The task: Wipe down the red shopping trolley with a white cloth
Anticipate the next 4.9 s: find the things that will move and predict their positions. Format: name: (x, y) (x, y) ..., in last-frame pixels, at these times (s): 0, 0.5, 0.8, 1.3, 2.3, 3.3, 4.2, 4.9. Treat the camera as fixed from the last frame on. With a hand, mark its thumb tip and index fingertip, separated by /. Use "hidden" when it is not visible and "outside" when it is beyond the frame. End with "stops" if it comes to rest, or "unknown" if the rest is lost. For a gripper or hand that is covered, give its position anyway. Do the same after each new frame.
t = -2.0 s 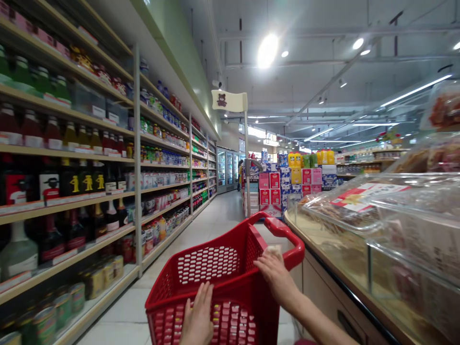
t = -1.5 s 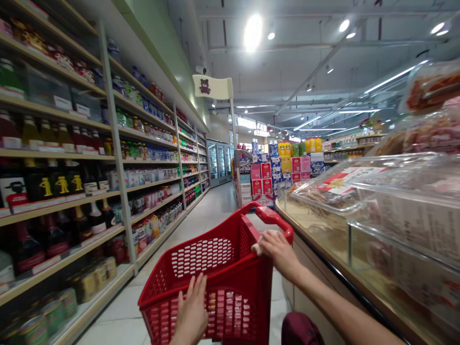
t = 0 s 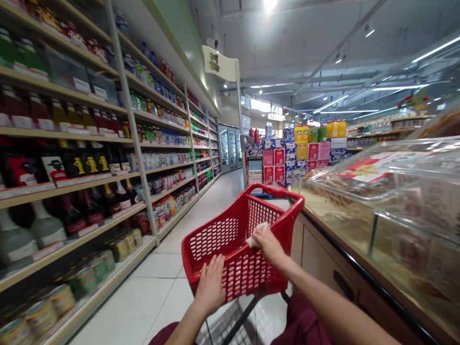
red shopping trolley: (241, 244) (240, 241) (240, 240) (246, 241) (256, 242) (248, 242) stops
white cloth: (257, 234) (240, 246) (236, 254) (246, 268) (287, 258) (270, 309) (278, 302) (278, 264)
left hand: (215, 294)/(221, 259) (210, 299)/(216, 264) (205, 306)/(209, 271) (218, 293)/(221, 265) (239, 291)/(245, 263) (228, 286)/(235, 262) (223, 290)/(232, 264) unknown
right hand: (261, 237)/(254, 234) (245, 246)/(238, 244) (243, 256)/(234, 251) (250, 273)/(242, 265) (283, 270)/(273, 257) (270, 300)/(260, 293) (282, 296)/(272, 288) (290, 282)/(280, 270)

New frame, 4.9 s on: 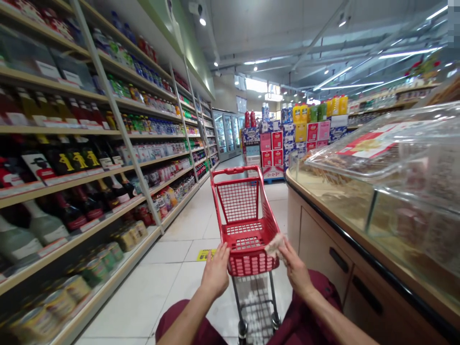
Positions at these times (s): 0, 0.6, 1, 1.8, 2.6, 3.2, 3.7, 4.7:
white cloth: (275, 245) (249, 242) (256, 243) (269, 244) (273, 243) (240, 253) (238, 248) (256, 253)
right hand: (286, 261)/(277, 251) (245, 258)/(239, 252) unknown

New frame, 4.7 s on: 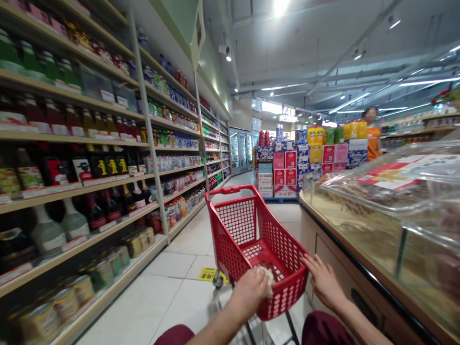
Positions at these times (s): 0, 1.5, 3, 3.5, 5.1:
red shopping trolley: (255, 254) (241, 268) (253, 251) (258, 258) (247, 258)
white cloth: (265, 280) (187, 234) hidden (227, 247) hidden
left hand: (267, 285)/(270, 274) (196, 246)/(203, 240) unknown
right hand: (315, 281)/(299, 263) (269, 280)/(265, 276) (292, 258)/(289, 264) (226, 264)/(224, 242) unknown

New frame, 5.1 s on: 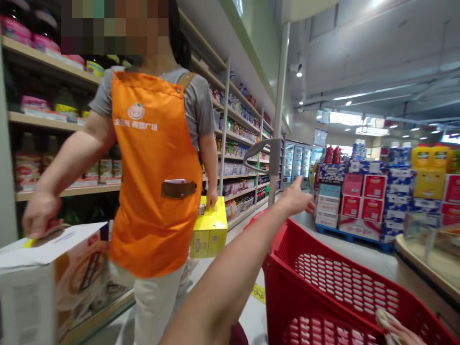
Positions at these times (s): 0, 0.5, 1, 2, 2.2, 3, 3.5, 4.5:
red shopping trolley: (334, 287) (339, 294) (336, 299) (337, 308) (333, 306) (335, 296) (341, 308) (335, 310)
white cloth: hidden (332, 301) (335, 301) (341, 300) (384, 331) (353, 309) (336, 298) (269, 184)
left hand: (303, 208)/(296, 186) (295, 287)/(296, 275) (297, 293)/(298, 274) (292, 283)/(298, 267) (287, 278)/(294, 264) (288, 286)/(290, 264) (287, 281)/(293, 263) (246, 257)/(255, 235)

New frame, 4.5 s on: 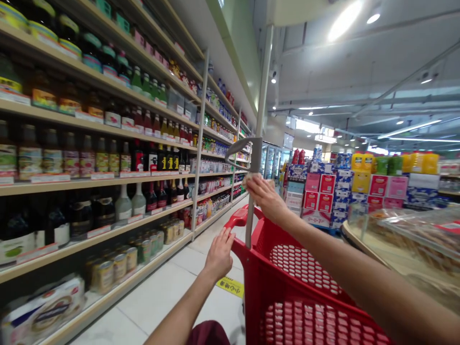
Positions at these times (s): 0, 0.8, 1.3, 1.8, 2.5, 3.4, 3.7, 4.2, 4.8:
red shopping trolley: (305, 292) (307, 290) (315, 294) (306, 288) (313, 285) (309, 287) (306, 281) (307, 280) (306, 285)
white cloth: (251, 181) (246, 270) (263, 283) (277, 275) (303, 275) (348, 342) (368, 329) outside (382, 309)
left hand: (225, 256)/(234, 233) (228, 257)/(237, 234) (268, 291)/(272, 288) (259, 279)/(267, 263) (272, 278)/(279, 257) (271, 281)/(278, 258) (270, 281)/(277, 258) (270, 282)/(278, 258) (262, 275)/(268, 251)
right hand: (258, 202)/(243, 192) (255, 292)/(245, 281) (269, 298)/(262, 275) (283, 303)/(271, 290) (309, 311)/(300, 293) (347, 338)/(331, 318) outside/(357, 328) outside/(381, 343) (384, 320)/(371, 295)

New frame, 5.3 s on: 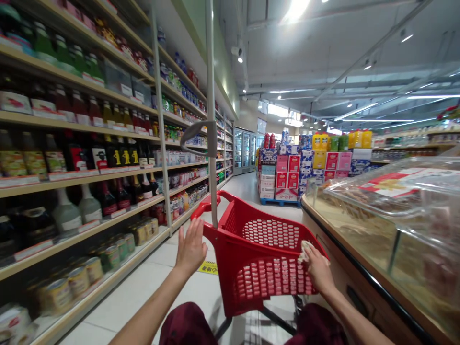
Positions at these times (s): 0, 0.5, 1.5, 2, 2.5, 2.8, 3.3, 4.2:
red shopping trolley: (260, 254) (263, 249) (241, 239) (245, 249) (242, 247) (241, 246) (236, 250) (239, 250)
white cloth: (305, 252) (262, 243) (254, 226) (281, 226) (261, 223) (252, 222) (256, 227) (256, 231)
left hand: (202, 243)/(206, 222) (206, 245)/(209, 227) (230, 245)/(229, 222) (230, 240)/(228, 219) (239, 231)/(236, 216) (254, 232)/(256, 223) (253, 238)/(257, 229) (246, 237)/(254, 230)
right hand: (305, 259)/(295, 244) (269, 248)/(258, 232) (261, 233)/(254, 226) (285, 223)/(278, 220) (267, 228)/(260, 215) (267, 224)/(262, 215) (267, 221)/(263, 210) (279, 225)/(274, 215)

